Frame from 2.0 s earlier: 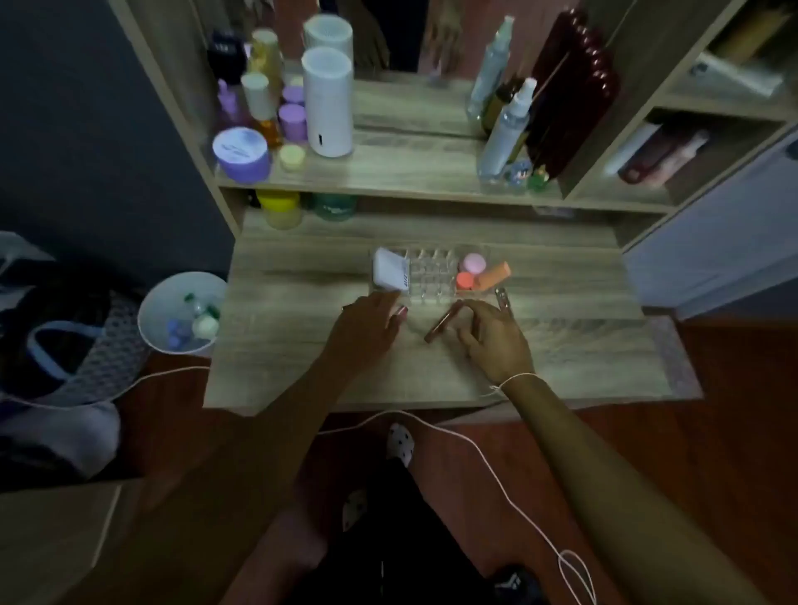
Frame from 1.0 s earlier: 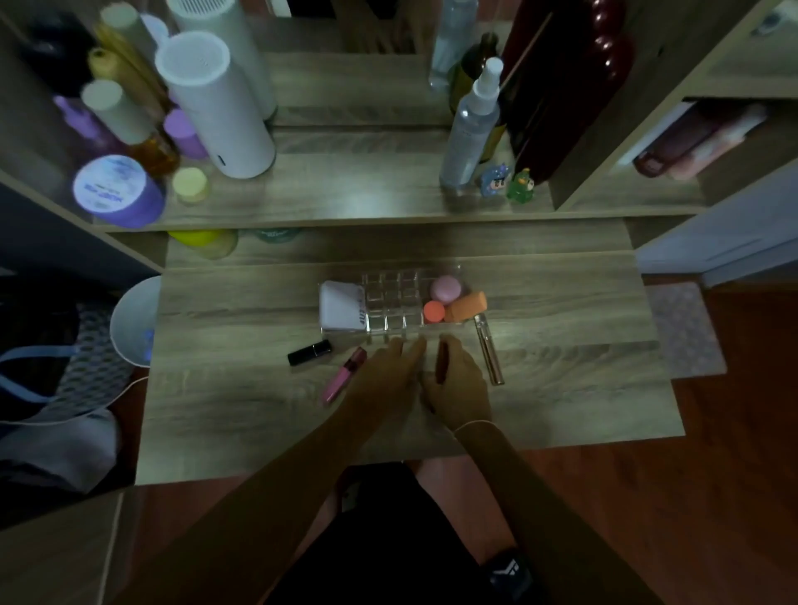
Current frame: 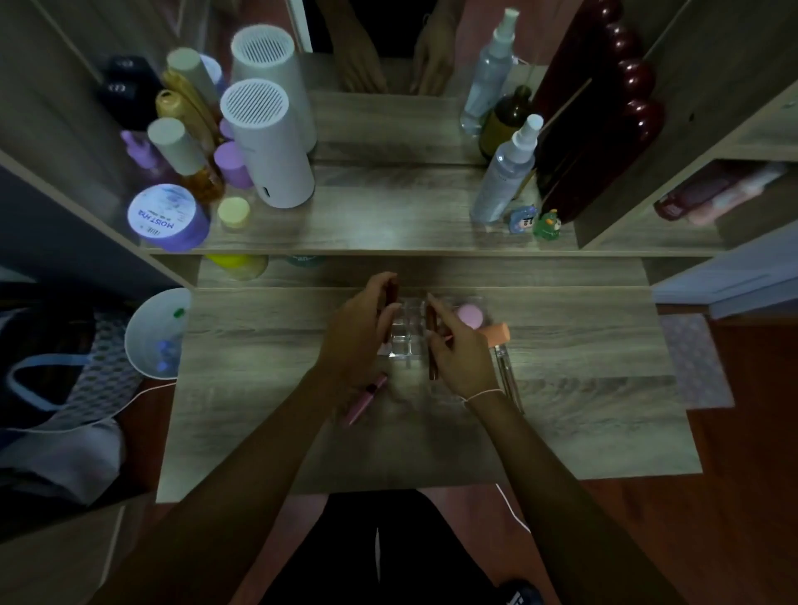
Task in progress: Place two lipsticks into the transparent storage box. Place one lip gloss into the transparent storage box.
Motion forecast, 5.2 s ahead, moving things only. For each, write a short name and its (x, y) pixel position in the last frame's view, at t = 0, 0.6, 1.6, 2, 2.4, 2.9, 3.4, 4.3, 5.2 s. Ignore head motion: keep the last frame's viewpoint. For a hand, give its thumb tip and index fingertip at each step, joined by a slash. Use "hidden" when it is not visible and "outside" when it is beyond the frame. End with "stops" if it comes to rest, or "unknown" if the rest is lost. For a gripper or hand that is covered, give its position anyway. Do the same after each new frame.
slim brown lipstick: (431, 339) (427, 337) (429, 330) (444, 317) (434, 309) (426, 304) stops
pink lip gloss: (365, 399) (365, 399) (365, 399) (365, 399) (365, 399) (365, 399) (365, 399) hidden (390, 317)
silver-capped lip gloss: (509, 377) (509, 377) (509, 377) (509, 377) (509, 377) (509, 377) (509, 377) (495, 382) (461, 298)
left hand: (396, 304)/(391, 273) (399, 299)/(398, 283) (398, 311)/(396, 292) (398, 314)/(397, 294) (395, 350)/(386, 318) (403, 399)/(401, 363) (378, 401)/(376, 372) (395, 418)/(394, 377) (392, 324)/(392, 311)
right hand: (430, 333)/(431, 294) (423, 343)/(429, 329) (423, 339)/(428, 325) (430, 321)/(438, 311) (424, 316)/(425, 299) (421, 316)/(422, 299) (432, 324)/(444, 305) (488, 395)/(498, 393) (445, 306)/(460, 297)

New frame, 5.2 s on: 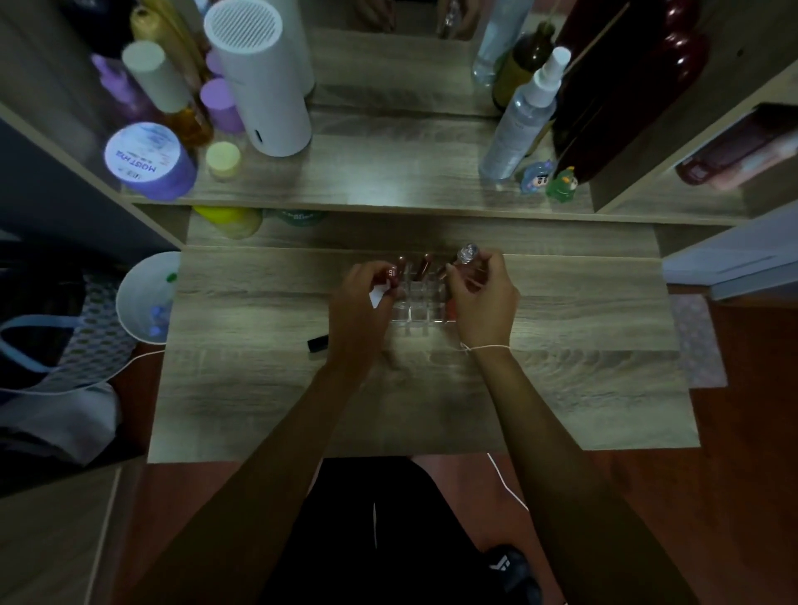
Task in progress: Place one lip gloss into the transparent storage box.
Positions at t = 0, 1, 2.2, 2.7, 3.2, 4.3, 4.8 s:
pink lip gloss: (390, 278) (396, 294) (399, 284) stops
silver-capped lip gloss: (466, 261) (448, 264) stops
black lipstick: (319, 343) (319, 343) (339, 337) (330, 349) (436, 314) (428, 296) (420, 293)
left hand: (393, 285)/(393, 271) (399, 300)/(399, 287) (323, 313)/(327, 293) (291, 352)/(286, 316) (389, 373)/(389, 326) (407, 367)/(391, 320) (408, 369)/(392, 322)
right hand: (449, 268)/(465, 259) (441, 278)/(449, 262) (406, 321)/(406, 316) (333, 358)/(332, 336) (425, 325)/(440, 319) (410, 296)/(431, 294) (410, 297)/(430, 293)

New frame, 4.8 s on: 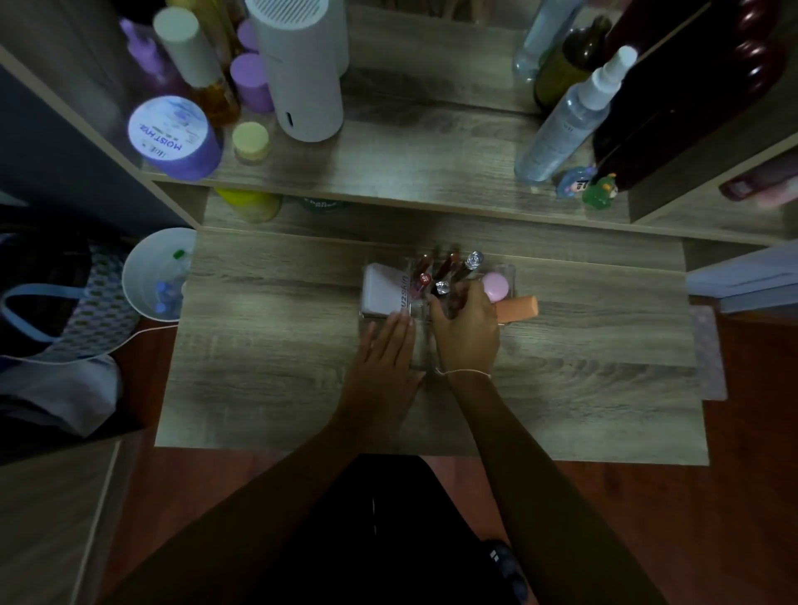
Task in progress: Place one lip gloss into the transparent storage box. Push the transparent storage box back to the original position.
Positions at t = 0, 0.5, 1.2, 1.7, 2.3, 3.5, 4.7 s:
transparent storage box: (434, 294) (434, 294) (434, 294) (434, 294) (434, 294) (435, 294) (515, 302)
slim copper lipstick: (424, 261) (424, 261) (424, 261) (424, 261) (424, 261) (419, 261) (510, 275)
slim brown lipstick: (448, 262) (448, 262) (448, 262) (448, 262) (448, 262) (446, 263) (537, 277)
pink lip gloss: (421, 282) (421, 282) (421, 282) (421, 282) (421, 282) (417, 282) (509, 291)
silver-capped lip gloss: (469, 266) (469, 266) (469, 266) (469, 266) (469, 266) (466, 265) (556, 279)
black lipstick: (441, 292) (441, 291) (442, 290) (441, 290) (441, 290) (439, 288) (520, 300)
left hand: (424, 369)/(411, 320) (424, 369)/(411, 320) (422, 371)/(410, 324) (404, 358)/(399, 305) (391, 309)/(371, 267) (393, 344)/(357, 290) (466, 354)/(448, 294)
right hand: (431, 296)/(452, 293) (437, 296)/(450, 290) (437, 296)/(451, 285) (444, 311)/(454, 279) (469, 337)/(473, 318) (481, 324)/(500, 311) (547, 339)/(587, 327)

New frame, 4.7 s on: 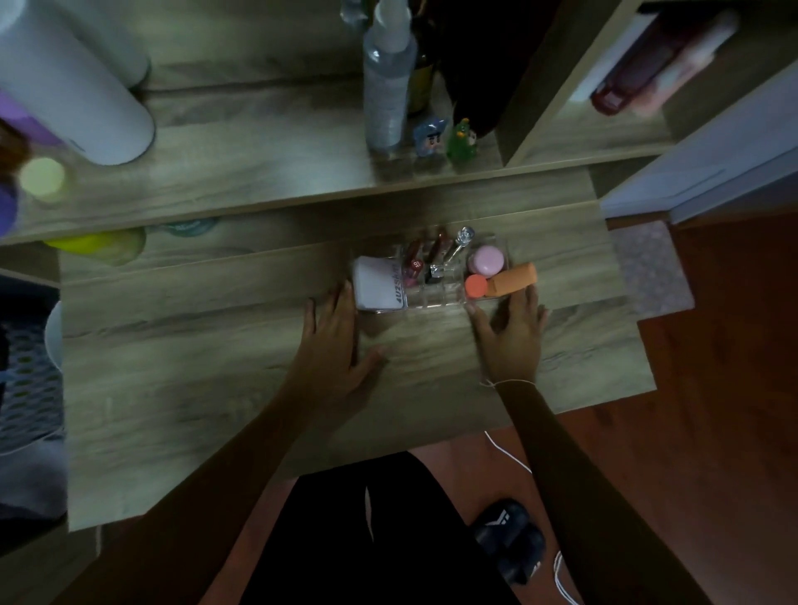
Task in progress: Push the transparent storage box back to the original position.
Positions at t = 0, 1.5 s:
transparent storage box: (431, 276) (525, 246)
slim copper lipstick: (418, 250) (514, 221)
slim brown lipstick: (438, 246) (537, 217)
pink lip gloss: (414, 268) (513, 240)
silver-capped lip gloss: (459, 243) (556, 210)
black lipstick: (434, 273) (529, 244)
left hand: (385, 345)/(354, 287) (488, 317)/(458, 257)
right hand: (469, 306)/(509, 283) (560, 273)/(605, 250)

